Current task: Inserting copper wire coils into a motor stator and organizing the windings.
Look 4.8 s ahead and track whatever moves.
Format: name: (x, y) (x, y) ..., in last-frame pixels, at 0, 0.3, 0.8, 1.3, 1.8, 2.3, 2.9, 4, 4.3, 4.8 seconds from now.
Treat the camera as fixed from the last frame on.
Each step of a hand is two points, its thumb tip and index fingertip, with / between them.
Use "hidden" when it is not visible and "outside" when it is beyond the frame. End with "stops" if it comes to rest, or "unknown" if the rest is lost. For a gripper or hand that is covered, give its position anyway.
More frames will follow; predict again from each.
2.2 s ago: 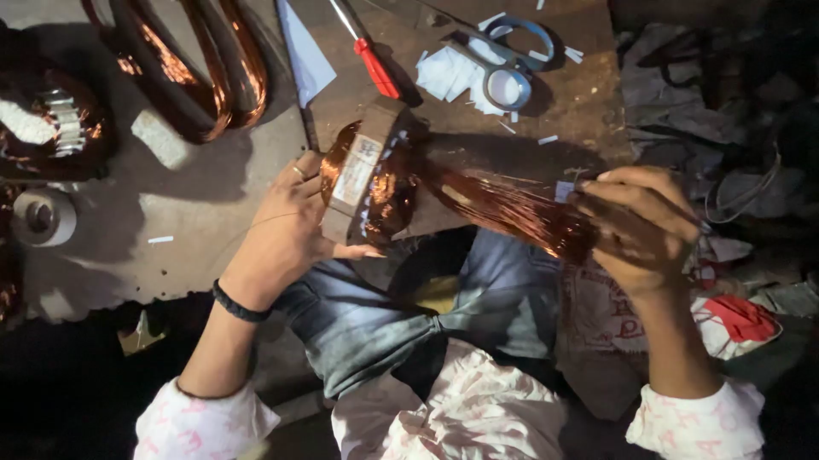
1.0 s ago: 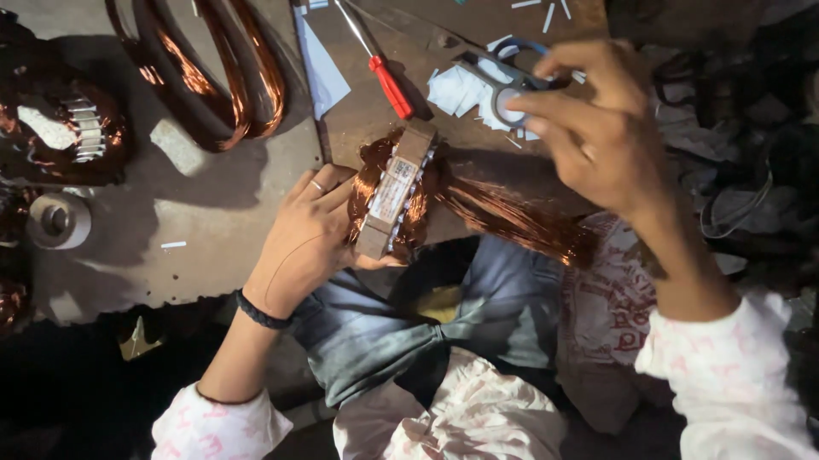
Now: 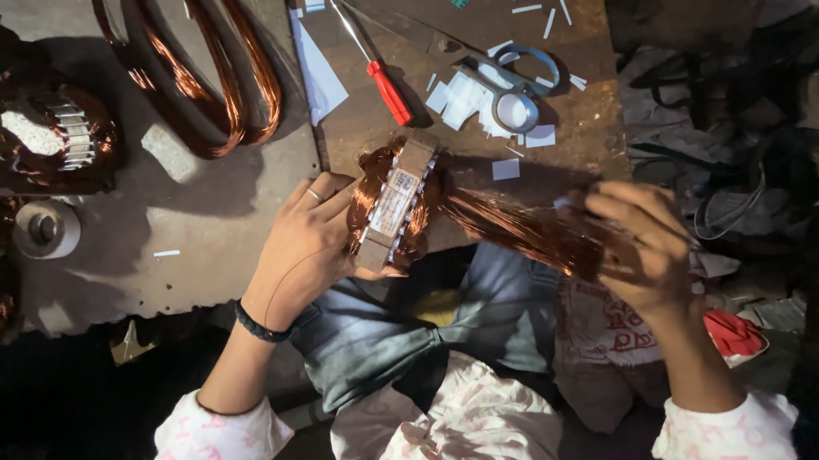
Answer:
motor stator with copper windings: (397, 204) (393, 204) (382, 199) (392, 198) (387, 199) (393, 199) (388, 200) (394, 206) (391, 211) (380, 200)
copper wire coil: (525, 230) (525, 230) (525, 230) (525, 230) (525, 230) (525, 230) (525, 230) (528, 205) (523, 203) (521, 192)
small white insulation paper piece: (563, 203) (569, 222) (575, 207) (582, 218) (452, 273) hidden hidden hidden hidden hidden
left hand: (385, 271)/(367, 212) (400, 282)/(376, 194) (392, 278)/(364, 206) (400, 278)/(378, 198) (392, 277)/(369, 207) (392, 274)/(369, 209) (397, 280)/(377, 203) (397, 281)/(381, 195) (397, 287)/(388, 190) (390, 280)/(360, 172)
right hand: (564, 234)/(570, 211) (574, 233)/(583, 217) (583, 230)/(591, 210) (593, 223)/(595, 204) (471, 280)/(474, 269) (454, 221)/(441, 202) (438, 218)/(435, 217) (447, 204)/(449, 183) (442, 195)/(437, 178) (437, 192)/(441, 174)

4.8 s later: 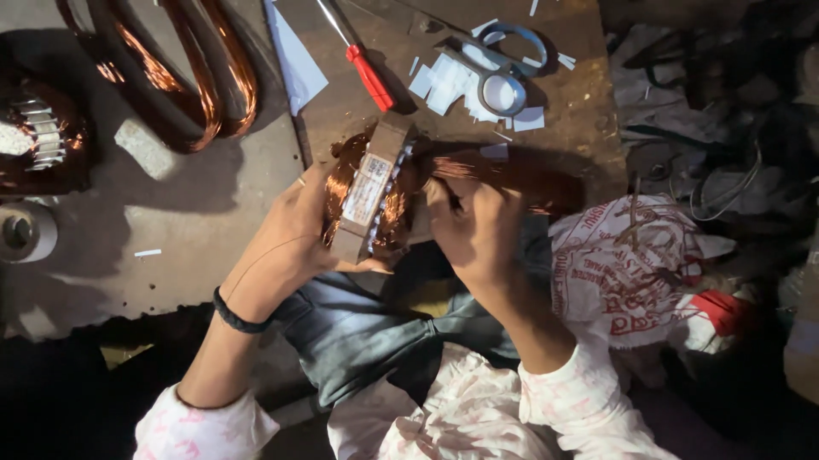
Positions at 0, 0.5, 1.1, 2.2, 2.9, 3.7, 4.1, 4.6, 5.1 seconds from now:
copper wire coil: (512, 175) (513, 168) (505, 175) (495, 206) (416, 245) (407, 254) (403, 256) (408, 265) (422, 274)
left hand: (384, 271)/(348, 163) (371, 270)/(342, 166) (359, 252)/(371, 203) (374, 281)/(294, 164) (368, 158)/(324, 100) (282, 206)/(276, 205) (309, 203)/(318, 184) (334, 212)/(377, 174) (343, 222)/(369, 185)
right hand: (428, 180)/(431, 161) (429, 187)/(444, 187) (429, 194)/(429, 167) (451, 262)/(453, 263) (435, 200)/(438, 192) (411, 218)/(412, 205) (403, 238)/(422, 237) (414, 229)/(408, 218) (410, 219)/(406, 210)

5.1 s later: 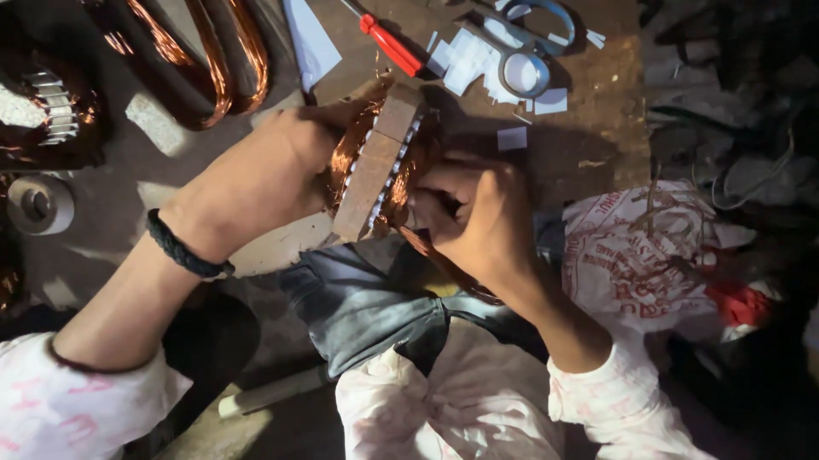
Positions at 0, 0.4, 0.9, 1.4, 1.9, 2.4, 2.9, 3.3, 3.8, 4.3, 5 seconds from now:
motor stator with copper windings: (380, 162) (370, 163) (371, 157) (385, 139) (347, 150) (346, 177) (363, 162) (366, 161) (366, 161) (369, 157) (355, 160)
copper wire coil: (429, 253) (414, 240) (420, 235) (468, 236) (474, 214) (440, 221) (412, 221) (414, 227) (421, 231) (415, 227) (416, 235)
small white insulation paper piece: (512, 138) (512, 138) (512, 138) (543, 194) (512, 203) (461, 218) hidden hidden hidden hidden hidden
left hand: (348, 198)/(374, 159) (305, 189)/(313, 171) (325, 228)/(314, 211) (335, 256)/(330, 168) (344, 180)/(344, 153) (349, 252)/(357, 202) (362, 231)/(356, 177) (366, 222)/(357, 170) (366, 223)/(354, 149) (368, 214)/(344, 170) (353, 216)/(330, 116)
right hand: (416, 195)/(413, 186) (409, 196)/(407, 181) (430, 199)/(433, 199) (564, 201)/(551, 201) (556, 198)/(548, 178) (474, 215)/(473, 194) (413, 179)/(409, 161) (413, 184)/(404, 169) (427, 184)/(424, 170) (415, 178)/(419, 170) (426, 168)/(437, 148)

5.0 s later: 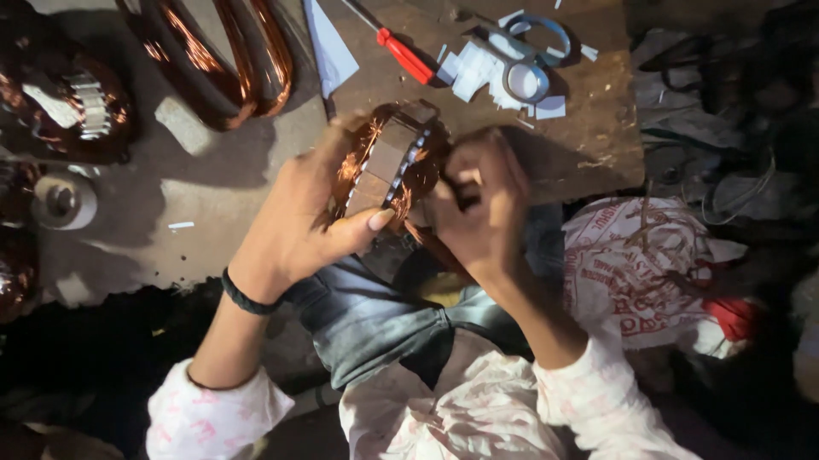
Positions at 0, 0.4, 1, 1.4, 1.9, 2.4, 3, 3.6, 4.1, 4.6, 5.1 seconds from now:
motor stator with copper windings: (388, 166) (382, 168) (366, 180) (390, 140) (406, 169) (408, 186) (417, 185) stops
copper wire coil: (429, 243) (412, 242) (414, 254) (463, 223) (509, 214) (515, 210) (534, 202) (529, 210) (510, 207) (479, 214) (481, 185)
left hand: (389, 217)/(364, 124) (362, 208)/(276, 83) (375, 155)/(346, 85) (416, 105)/(373, 45) (407, 194)/(363, 132) (328, 152)/(322, 113) (417, 173)/(442, 122) (232, 108)/(205, 74) (518, 308)/(524, 271) (485, 224)/(486, 219) (408, 297)/(301, 263)
right hand: (446, 179)/(461, 161) (433, 211)/(413, 194) (442, 239)/(412, 193) (570, 247)/(498, 257) (605, 240)/(593, 260) (621, 225)/(607, 247) (638, 204)/(626, 226) (673, 250)/(630, 263) (556, 312)/(576, 301) (472, 228)/(456, 152) (470, 213)/(459, 125)

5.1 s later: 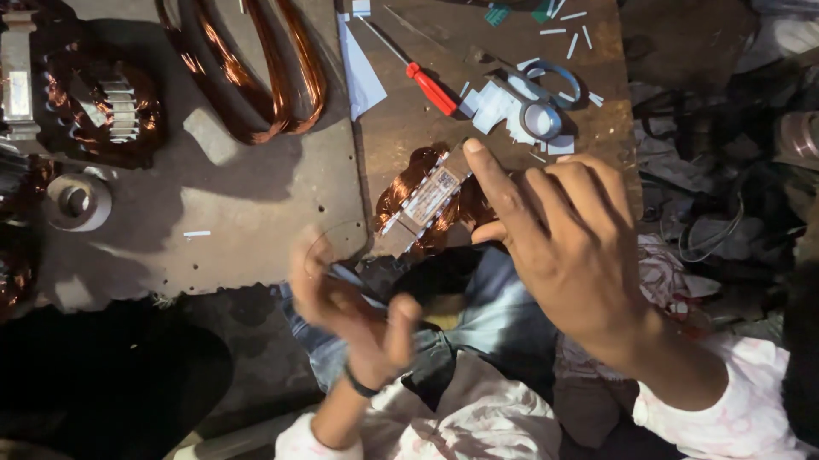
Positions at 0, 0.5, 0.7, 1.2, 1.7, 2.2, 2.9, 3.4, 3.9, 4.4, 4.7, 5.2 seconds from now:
motor stator with copper windings: (426, 201) (440, 212) (440, 211) (445, 207) (441, 202) (438, 209) (443, 205) (424, 205) (426, 204) (426, 210) stops
copper wire coil: (480, 207) (487, 213) (487, 211) (487, 203) (491, 207) (492, 203) (497, 208) (485, 206) (479, 202) (482, 207) (485, 204) (482, 211)
left hand: (412, 304)/(315, 265) (428, 279)/(350, 197) (291, 254)/(310, 202) (419, 214)/(437, 223) (425, 231)/(438, 224) (400, 229)/(428, 218) (392, 218)/(388, 199) (383, 214)/(394, 195) (381, 213)/(390, 198) (371, 221)/(396, 198) (364, 218)/(369, 210) (365, 221)/(384, 202)
right hand: (472, 229)/(470, 148) (478, 202)/(467, 135) (477, 202)/(475, 139) (481, 200)/(479, 141) (489, 217)/(502, 187) (478, 234)/(485, 203) (484, 219)/(474, 214) (477, 224)/(466, 211) (461, 223)/(465, 212) (458, 235)/(461, 225) stops

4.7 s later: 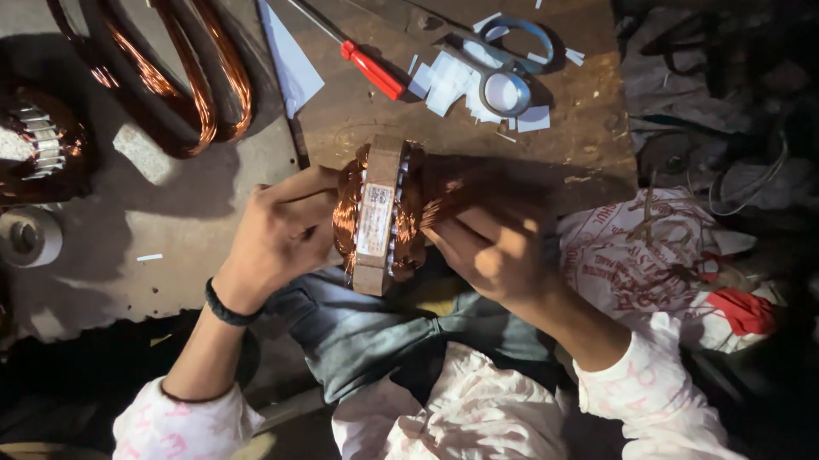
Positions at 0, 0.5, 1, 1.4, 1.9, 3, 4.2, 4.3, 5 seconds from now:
small white insulation paper piece: (532, 118) (532, 118) (532, 118) (532, 118) (514, 217) hidden hidden hidden hidden
left hand: (328, 223)/(331, 215) (328, 227)/(344, 204) (327, 223)/(335, 212) (343, 288)/(333, 235) (370, 259)/(363, 188) (380, 265)/(367, 179) (385, 271)/(365, 182) (362, 267)/(352, 187) (339, 226)/(348, 200)
right hand: (432, 227)/(431, 217) (433, 231)/(430, 216) (438, 237)/(425, 226) (541, 185)/(541, 156) (535, 220)/(523, 209) (430, 229)/(429, 223) (431, 230)/(431, 226) (431, 234)/(429, 230) (367, 279)/(364, 245)

